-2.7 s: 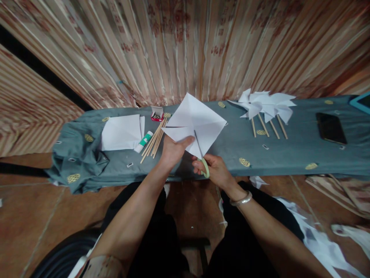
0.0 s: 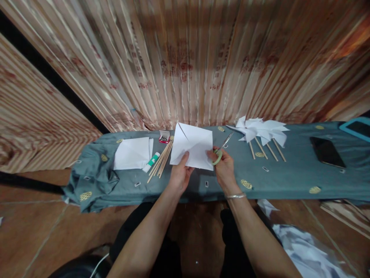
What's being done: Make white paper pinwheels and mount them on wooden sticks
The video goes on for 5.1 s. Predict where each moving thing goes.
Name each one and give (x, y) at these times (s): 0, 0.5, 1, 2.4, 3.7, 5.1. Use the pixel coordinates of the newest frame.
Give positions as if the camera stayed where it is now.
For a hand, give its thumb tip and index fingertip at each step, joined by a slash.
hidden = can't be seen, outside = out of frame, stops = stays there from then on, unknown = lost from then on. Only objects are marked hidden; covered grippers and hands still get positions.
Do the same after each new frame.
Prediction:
white square paper sheet: (192, 146) (177, 141) (179, 140) (179, 141) (177, 140) (188, 147)
green-handled scissors: (221, 149) (205, 166) (201, 178) (199, 177) (198, 176) (201, 175)
left hand: (190, 152)/(187, 148) (170, 147)/(168, 141) (173, 147)/(172, 141) (173, 146)/(171, 141) (171, 147)/(170, 141) (182, 151)/(177, 144)
right hand: (206, 152)/(211, 150) (198, 170)/(197, 172) (195, 187)/(193, 186) stops

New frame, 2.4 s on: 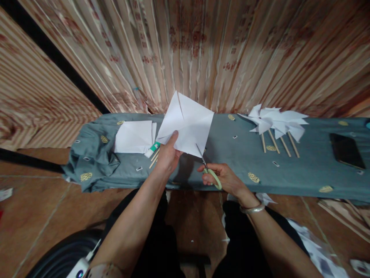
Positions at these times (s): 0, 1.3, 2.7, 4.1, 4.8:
white square paper sheet: (186, 125) (185, 124) (196, 133) stops
left hand: (180, 131)/(177, 125) (177, 131)/(176, 125) (189, 137)/(184, 128) stops

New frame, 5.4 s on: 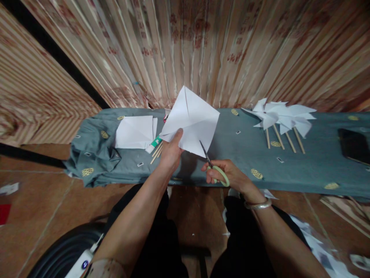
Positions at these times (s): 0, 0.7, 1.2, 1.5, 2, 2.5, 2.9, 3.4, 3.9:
white square paper sheet: (191, 123) (194, 126) (196, 127) (197, 129) (196, 128) (196, 128) (191, 125) (201, 145) (212, 150)
green-handled scissors: (210, 162) (213, 162) (211, 160) (212, 159) (210, 159) (210, 158) (210, 163) (252, 144) (246, 142)
right hand: (205, 173)/(203, 176) (214, 169)/(206, 176) (209, 165)/(204, 174) (205, 166)/(205, 173) (201, 167)/(201, 170) (202, 165)/(202, 170) (205, 173)/(205, 176) (235, 150)/(237, 143) (229, 150)/(231, 142)

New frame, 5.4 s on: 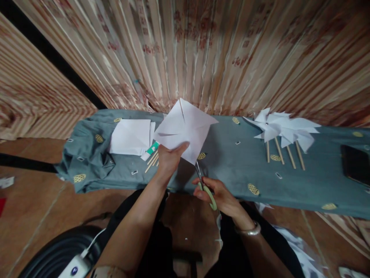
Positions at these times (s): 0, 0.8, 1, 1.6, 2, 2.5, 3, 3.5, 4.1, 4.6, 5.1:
white square paper sheet: (186, 131) (191, 134) (193, 135) (193, 135) (192, 134) (191, 134) (190, 133) (190, 133) (189, 134) (195, 137) (201, 143)
green-handled scissors: (202, 181) (204, 179) (204, 179) (204, 178) (204, 178) (204, 177) (204, 176) (204, 176) (204, 176) (206, 176) (208, 175)
left hand: (190, 142)/(184, 140) (192, 143)/(186, 145) (194, 145)/(188, 143) (194, 145)/(187, 139) (193, 145)/(188, 145) (193, 144)/(188, 145) (192, 145)/(186, 145) (192, 144)/(185, 143) (192, 144)/(184, 139) (195, 148)/(189, 142) (200, 154)/(196, 152)

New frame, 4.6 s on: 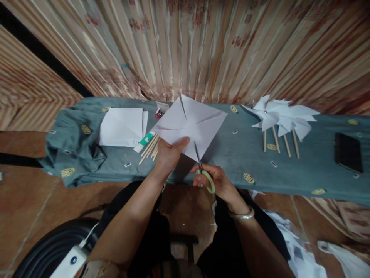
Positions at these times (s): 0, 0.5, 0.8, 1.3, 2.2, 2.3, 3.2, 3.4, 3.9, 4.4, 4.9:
white square paper sheet: (190, 126) (195, 133) (195, 132) (194, 131) (194, 131) (194, 131) (193, 133) (188, 131) (192, 138) (197, 151) (196, 153)
green-handled scissors: (201, 167) (203, 165) (203, 166) (202, 163) (202, 163) (202, 163) (202, 165) (201, 167) (226, 158) (228, 148) (227, 150)
left hand: (190, 138)/(183, 132) (194, 144)/(191, 142) (194, 144)/(191, 142) (194, 144)/(190, 141) (194, 144)/(190, 139) (194, 144)/(190, 140) (193, 145)/(190, 141) (191, 141)/(184, 133) (191, 148)/(186, 140) (195, 162)/(190, 153) (177, 165)/(178, 149)
right hand: (192, 176)/(192, 175) (194, 173)/(192, 171) (193, 172)/(192, 171) (191, 172)/(193, 172) (191, 172)/(193, 173) (191, 172)/(193, 172) (190, 172)/(192, 172) (191, 178)/(193, 175) (221, 165)/(229, 156) (229, 156)/(234, 146) (232, 156)/(233, 153)

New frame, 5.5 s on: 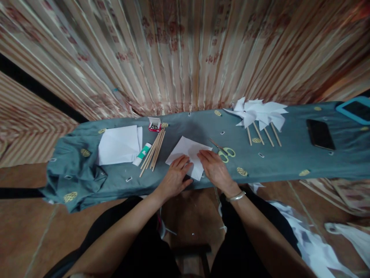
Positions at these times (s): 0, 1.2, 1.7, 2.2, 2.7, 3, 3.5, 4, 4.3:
green and white glue stick: (142, 154) (142, 154) (144, 153) (186, 156) (193, 155) (197, 152) (201, 147) (196, 149) (185, 151)
white glue stick cap: (137, 161) (137, 161) (157, 164) (181, 166) (189, 163) (188, 160) (178, 152) (174, 159) hidden
left hand: (190, 180)/(193, 165) (167, 157)/(167, 147) (142, 158)/(143, 154) (186, 163)/(188, 159) (195, 161)/(197, 158) (194, 158)/(195, 154) (184, 155)/(184, 150) (187, 160)/(185, 153) (185, 154)/(184, 151)
right hand: (204, 161)/(198, 155) (203, 158)/(203, 151) (203, 159)/(202, 152) (192, 159)/(188, 156) (194, 154)/(189, 154) (198, 150)/(197, 152) (203, 144)/(202, 147) (200, 145)/(198, 144) (191, 151)/(191, 148)

